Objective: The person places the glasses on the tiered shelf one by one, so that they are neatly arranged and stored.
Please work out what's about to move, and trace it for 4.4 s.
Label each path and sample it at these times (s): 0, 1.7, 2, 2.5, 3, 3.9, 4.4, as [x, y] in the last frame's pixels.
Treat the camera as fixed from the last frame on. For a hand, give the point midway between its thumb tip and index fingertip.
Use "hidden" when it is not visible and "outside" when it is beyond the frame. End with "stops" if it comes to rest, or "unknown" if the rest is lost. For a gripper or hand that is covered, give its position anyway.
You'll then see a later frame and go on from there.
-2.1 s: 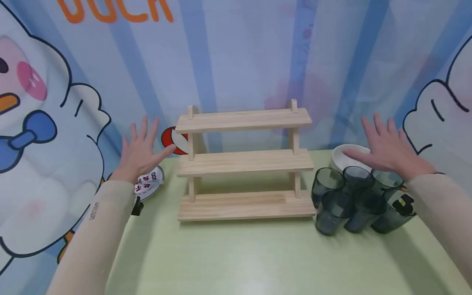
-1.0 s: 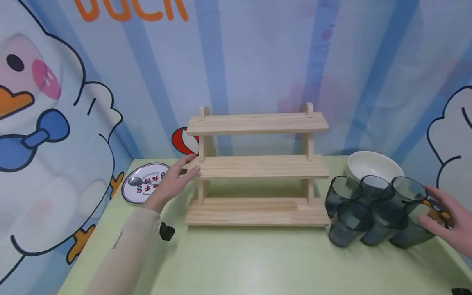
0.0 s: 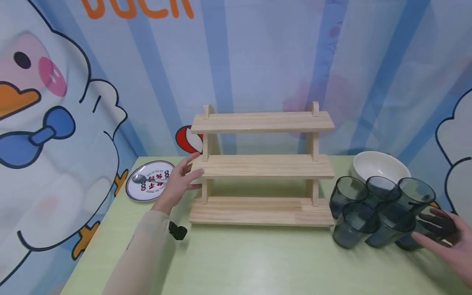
smoky blue drinking glass: [425, 229] [435, 192] [386, 168] [318, 145] [291, 121] [259, 105] [251, 102]
right hand: [408, 210] [422, 173] [372, 156] [309, 135] [283, 114] [254, 98] [251, 102]

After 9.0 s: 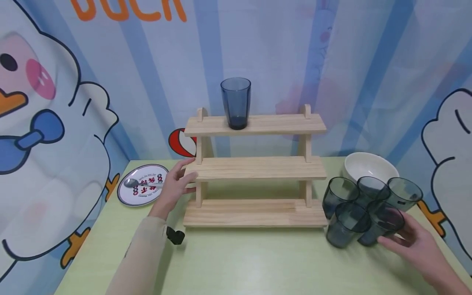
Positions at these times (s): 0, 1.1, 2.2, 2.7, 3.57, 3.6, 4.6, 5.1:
smoky blue drinking glass: [381, 225] [382, 225] [407, 231] [413, 210] [361, 153] [359, 152] [304, 111] [289, 108]
right hand: [367, 216] [362, 213] [387, 217] [392, 197] [348, 148] [346, 146] [295, 111] [280, 106]

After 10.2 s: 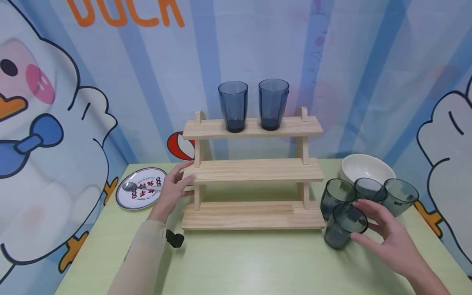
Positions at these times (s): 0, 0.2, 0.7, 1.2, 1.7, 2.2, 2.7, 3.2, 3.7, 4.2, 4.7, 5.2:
smoky gray drinking glass: [345, 227] [345, 227] [345, 227] [345, 227] [345, 231] [344, 230] [337, 214] [320, 188] [293, 167] [266, 160] [250, 157] [242, 153]
right hand: [343, 209] [341, 211] [335, 214] [333, 215] [333, 217] [333, 215] [327, 202] [311, 178] [287, 157] [261, 150] [245, 147] [239, 145]

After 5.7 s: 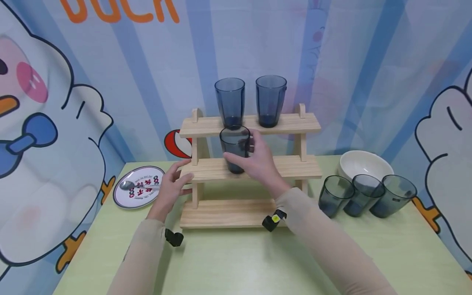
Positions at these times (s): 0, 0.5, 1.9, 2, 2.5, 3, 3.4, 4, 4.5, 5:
right hand: [233, 142] [232, 142] [253, 152] [259, 154] [300, 165] [341, 172] [372, 174] [391, 182] [389, 183] [378, 184]

